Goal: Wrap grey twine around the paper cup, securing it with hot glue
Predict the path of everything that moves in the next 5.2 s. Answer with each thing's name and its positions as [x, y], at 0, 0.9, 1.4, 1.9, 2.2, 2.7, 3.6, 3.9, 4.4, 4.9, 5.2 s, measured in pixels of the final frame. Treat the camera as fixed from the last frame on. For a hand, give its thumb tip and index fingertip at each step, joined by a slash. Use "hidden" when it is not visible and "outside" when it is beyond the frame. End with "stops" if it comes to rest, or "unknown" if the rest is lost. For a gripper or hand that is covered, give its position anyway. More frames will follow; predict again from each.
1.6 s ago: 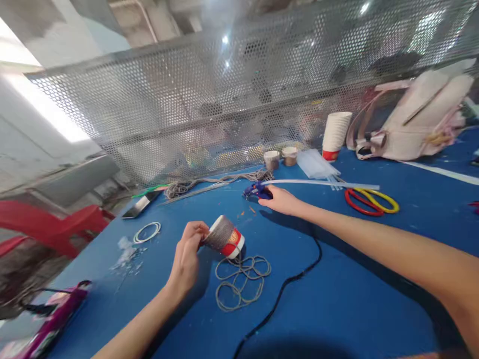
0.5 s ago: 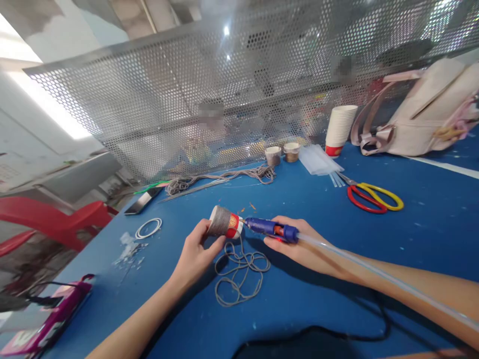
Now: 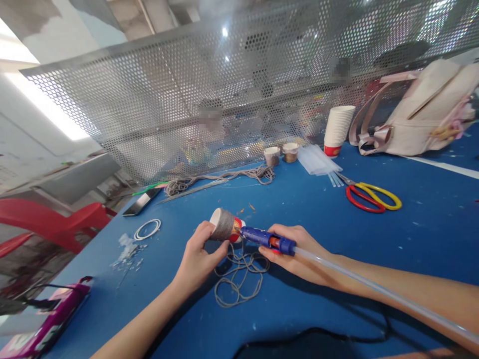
blue hot glue gun: [267, 239] [266, 244] [269, 242] [267, 247] [270, 239] [272, 239] [270, 246] [267, 253] [275, 225] stops
left hand: [227, 239]/[224, 242] [227, 241]/[224, 244] [227, 241]/[224, 243] [227, 241]/[225, 243] [226, 242]/[226, 243] [225, 244]/[226, 244] [225, 243]/[226, 245] [226, 243]/[226, 246] [224, 246]/[226, 243] stops
right hand: [261, 251]/[268, 250] [262, 254]/[271, 255] [263, 252]/[274, 255] [263, 255]/[273, 256] [264, 249]/[278, 253] [265, 250]/[280, 253] [264, 256]/[278, 257] [263, 262]/[275, 261] [267, 240]/[270, 244] [267, 242]/[277, 246] [268, 241]/[277, 248]

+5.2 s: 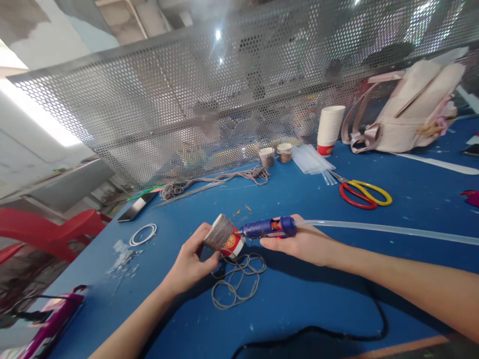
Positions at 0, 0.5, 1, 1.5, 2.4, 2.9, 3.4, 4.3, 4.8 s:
twine-wrapped red paper cup: [225, 236] [221, 231] [220, 229] [222, 229] [227, 242] [228, 244] stops
blue hot glue gun: [268, 228] [265, 197] [254, 193] stops
left hand: [220, 251]/[222, 246] [218, 243]/[218, 241] [216, 241]/[217, 241] [220, 242]/[220, 242] [224, 255]/[225, 253] [227, 254]/[225, 254] [225, 254]/[225, 253] [222, 250]/[221, 253] [205, 236]/[213, 253]
right hand: [263, 242]/[272, 248] [264, 207]/[268, 213] [253, 202]/[255, 200] [246, 247]/[250, 231] [233, 239]/[235, 242] [238, 238]/[240, 242] stops

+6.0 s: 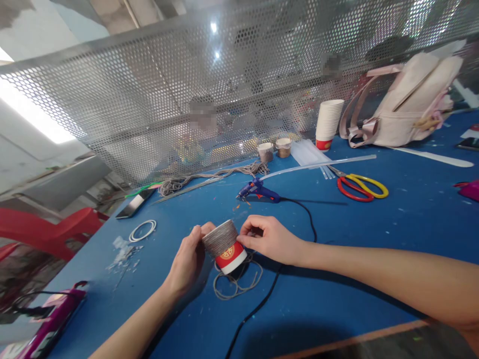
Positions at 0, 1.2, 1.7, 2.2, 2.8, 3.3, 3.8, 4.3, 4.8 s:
twine-wrapped red paper cup: [226, 247] [243, 219] [241, 223] [240, 225] [240, 225] [243, 224] [243, 224] [244, 225] [238, 222]
loose length of grey twine: [237, 281] [235, 271] stops
left hand: [202, 224]/[217, 248] [225, 233]/[226, 235] [219, 229]/[218, 236] [139, 237]/[137, 255] [102, 296]/[108, 303] unknown
right hand: [238, 240]/[243, 243] [242, 238]/[246, 214] [242, 243]/[245, 220] [242, 246]/[245, 222] [243, 245]/[246, 222] [246, 242]/[249, 219] [246, 243]/[248, 219] [246, 244]/[249, 221] [240, 246]/[243, 219]

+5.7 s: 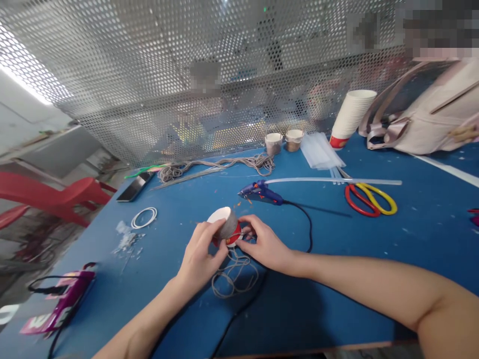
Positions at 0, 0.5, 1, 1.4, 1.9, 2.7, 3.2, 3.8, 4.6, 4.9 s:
twine-wrapped red paper cup: [226, 227] [224, 222] [222, 217] [219, 217] [219, 216] [236, 213] stops
blue hot glue gun: [260, 192] [260, 192] [261, 192] [255, 192] [261, 201] [268, 229] [266, 236] [265, 240] [269, 238] [271, 236]
left hand: [221, 238]/[225, 220] [222, 233]/[221, 215] [219, 229]/[215, 212] [216, 229]/[213, 213] [216, 228]/[209, 213] [234, 223]/[230, 206] [231, 224]/[230, 208] stops
right hand: [238, 240]/[235, 224] [236, 255]/[234, 259] [274, 206]/[276, 203] [257, 198]/[255, 195] [262, 210]/[259, 196] [263, 236]/[267, 234] [261, 243]/[267, 240] [262, 245]/[268, 244] [264, 243]/[273, 244] [265, 242]/[274, 244]

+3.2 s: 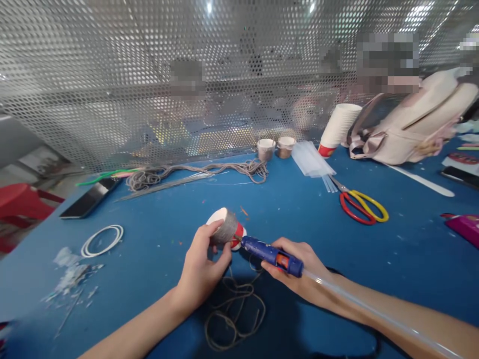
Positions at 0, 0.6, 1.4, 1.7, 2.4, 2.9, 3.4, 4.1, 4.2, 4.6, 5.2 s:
blue hot glue gun: [271, 256] [271, 261] [275, 259] [278, 256] [284, 246] [286, 246] [275, 194] [254, 186] [253, 186] [250, 188] [250, 188]
right hand: [263, 264]/[269, 260] [265, 266]/[271, 264] [267, 264]/[277, 264] [269, 262]/[279, 264] [273, 255]/[288, 263] [275, 252]/[293, 261] [267, 206]/[271, 204] [263, 195]/[264, 188] [269, 199]/[270, 195] [236, 248]/[244, 228] [247, 239]/[243, 240]

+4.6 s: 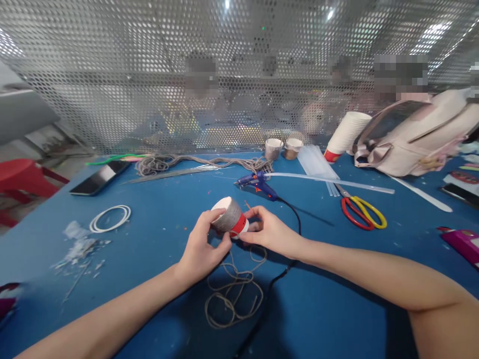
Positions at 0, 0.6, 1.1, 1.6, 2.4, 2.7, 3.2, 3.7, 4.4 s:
twine-wrapped red paper cup: [231, 217] [232, 217] [235, 223] [236, 226] [236, 227] [235, 228] [234, 230] [235, 228] [230, 216]
loose length of grey twine: [234, 290] [225, 297] [225, 298] [226, 297] [229, 296] [230, 295] [230, 295] [231, 293] [231, 290]
left hand: [224, 230]/[225, 211] [232, 229]/[233, 209] [236, 232]/[236, 208] [236, 234]/[236, 211] [232, 234]/[233, 212] [228, 233]/[232, 214] [225, 228]/[230, 223] [219, 225]/[222, 237] [224, 227]/[228, 214]
right hand: [237, 238]/[246, 220] [249, 230]/[244, 231] [246, 226]/[247, 230] [247, 225]/[249, 229] [247, 223]/[250, 229] [248, 223]/[251, 228] [246, 224]/[251, 230] [243, 224]/[246, 212] [234, 222]/[236, 208]

